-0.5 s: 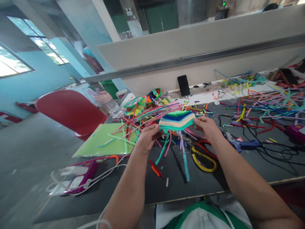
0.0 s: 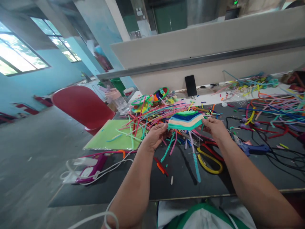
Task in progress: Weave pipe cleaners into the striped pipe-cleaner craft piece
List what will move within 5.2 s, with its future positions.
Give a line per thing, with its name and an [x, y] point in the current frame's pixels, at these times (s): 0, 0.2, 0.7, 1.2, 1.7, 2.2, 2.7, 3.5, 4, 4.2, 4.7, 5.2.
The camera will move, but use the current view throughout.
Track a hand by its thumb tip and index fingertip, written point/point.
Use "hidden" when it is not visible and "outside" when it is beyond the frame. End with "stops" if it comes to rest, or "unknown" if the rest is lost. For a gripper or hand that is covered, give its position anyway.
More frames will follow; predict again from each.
striped pipe-cleaner craft piece: [185, 120] [185, 121] [199, 145] [205, 153] [205, 151] [204, 152] [205, 153] [205, 153] [207, 153] [194, 132] [184, 118] [182, 119]
left hand: [168, 125]/[170, 126] [168, 126]/[170, 127] [182, 137]/[179, 140] [186, 136]/[186, 140] [186, 137]/[188, 133] [185, 137]/[188, 138] [186, 140]/[184, 143] [187, 139]/[182, 145] [189, 140]/[186, 146] [177, 128]/[176, 132] [168, 122]/[168, 125] [167, 121]/[167, 124]
right hand: [201, 120]/[201, 122] [200, 120]/[200, 122] [198, 125]/[194, 130] [193, 143]/[191, 144] [193, 136]/[190, 136] [192, 138]/[188, 138] [192, 140]/[190, 141] [192, 141]/[190, 141] [192, 139]/[191, 140] [204, 116]/[197, 120] [204, 116]/[200, 119] [200, 120]/[200, 124]

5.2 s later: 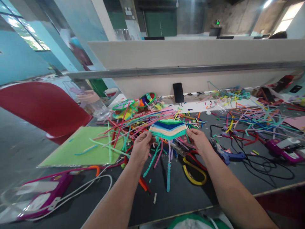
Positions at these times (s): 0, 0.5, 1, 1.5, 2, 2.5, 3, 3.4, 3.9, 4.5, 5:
striped pipe-cleaner craft piece: [168, 129] [167, 130] [168, 128] [169, 129] [171, 131] [171, 133] [171, 137] [171, 139] [172, 140] [173, 144] [172, 144]
left hand: [152, 132]/[152, 135] [150, 132]/[151, 134] [150, 134]/[152, 132] [153, 134]/[157, 132] [159, 137]/[160, 134] [149, 130]/[156, 134] [147, 131]/[160, 135] [159, 137]/[163, 136] [160, 137]/[163, 137] [168, 146]/[166, 139] [166, 142]/[165, 140]
right hand: [186, 131]/[186, 134] [187, 135]/[186, 139] [189, 134]/[189, 135] [189, 130]/[186, 129] [188, 130]/[186, 128] [192, 126]/[187, 128] [185, 134]/[183, 132] [184, 136]/[182, 132] [183, 135]/[181, 131] [180, 141]/[178, 137] [179, 139]/[178, 136]

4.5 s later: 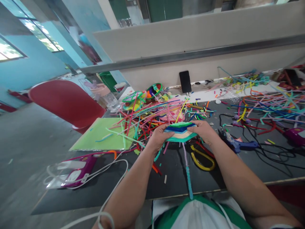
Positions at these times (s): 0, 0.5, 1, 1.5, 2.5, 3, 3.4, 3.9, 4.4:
striped pipe-cleaner craft piece: [180, 132] [180, 132] [178, 130] [182, 119] [178, 120] [181, 120] [175, 111] [170, 107] [174, 103]
left hand: [176, 133]/[174, 128] [173, 130]/[173, 128] [169, 125]/[170, 128] [164, 122]/[169, 123] [163, 123]/[165, 123] [164, 124]/[167, 124] [160, 123]/[160, 120] [157, 121]/[158, 117] [177, 128]/[179, 123]
right hand: [187, 129]/[186, 125] [186, 127]/[186, 125] [188, 130]/[187, 128] [194, 121]/[193, 119] [195, 120]/[193, 120] [197, 119]/[196, 118] [199, 114]/[194, 112] [185, 125]/[179, 122] [186, 123]/[180, 117]

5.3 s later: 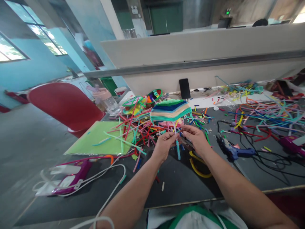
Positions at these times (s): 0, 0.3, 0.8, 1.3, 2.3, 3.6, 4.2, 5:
striped pipe-cleaner craft piece: [171, 111] [173, 111] [170, 110] [170, 110] [169, 108] [165, 110] [166, 112] [173, 107]
left hand: [179, 135]/[179, 136] [180, 135]/[179, 137] [178, 134]/[178, 135] [176, 133]/[177, 134] [167, 130]/[172, 128] [165, 133]/[175, 127] [167, 135]/[175, 129] [166, 130]/[175, 126]
right hand: [183, 133]/[182, 128] [183, 133]/[183, 129] [181, 134]/[180, 128] [173, 145]/[173, 141] [174, 145]/[171, 141] [174, 144]/[171, 147] [173, 145]/[172, 149] [176, 141]/[172, 140]

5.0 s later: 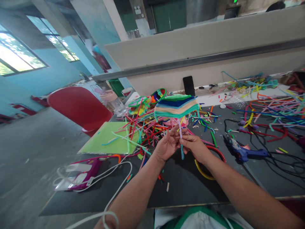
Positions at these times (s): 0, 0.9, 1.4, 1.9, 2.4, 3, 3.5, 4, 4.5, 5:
striped pipe-cleaner craft piece: [176, 107] [183, 100] [201, 109] [201, 122] [192, 129] [195, 124] [200, 121] [200, 120] [198, 121] [198, 121]
teal pipe cleaner: hidden hidden hidden hidden [165, 153] [163, 155] [164, 134] [161, 138] [158, 143] [155, 149]
left hand: [170, 130]/[179, 126] [190, 145]/[188, 144] [194, 154]/[189, 155] [183, 162]/[184, 160] [156, 123]/[161, 126] [170, 142]/[166, 142] [162, 138]/[161, 138] [161, 124]/[161, 124] [163, 119]/[164, 118] unknown
right hand: [180, 141]/[177, 140] [185, 136]/[182, 130] [239, 113]/[217, 109] [216, 116]/[208, 112] [205, 120]/[197, 117] [207, 120]/[202, 118] [212, 120]/[210, 117] [211, 120]/[210, 118] stops

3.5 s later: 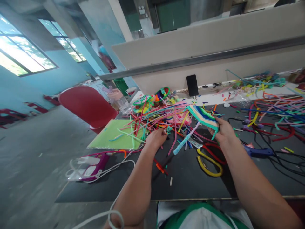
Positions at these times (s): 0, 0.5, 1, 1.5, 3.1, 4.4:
striped pipe-cleaner craft piece: [203, 119] [203, 118] [201, 119] [201, 119] [204, 115] [206, 108]
teal pipe cleaner: [168, 131] [166, 134] [163, 139] [160, 144] stops
left hand: [165, 135]/[164, 135] [164, 121]/[165, 122] [167, 117]/[167, 116] unknown
right hand: [215, 118]/[213, 115] [214, 118]/[213, 116] [213, 118]/[212, 116] [212, 118]/[211, 116] [219, 115]/[216, 112] [198, 125]/[194, 119]

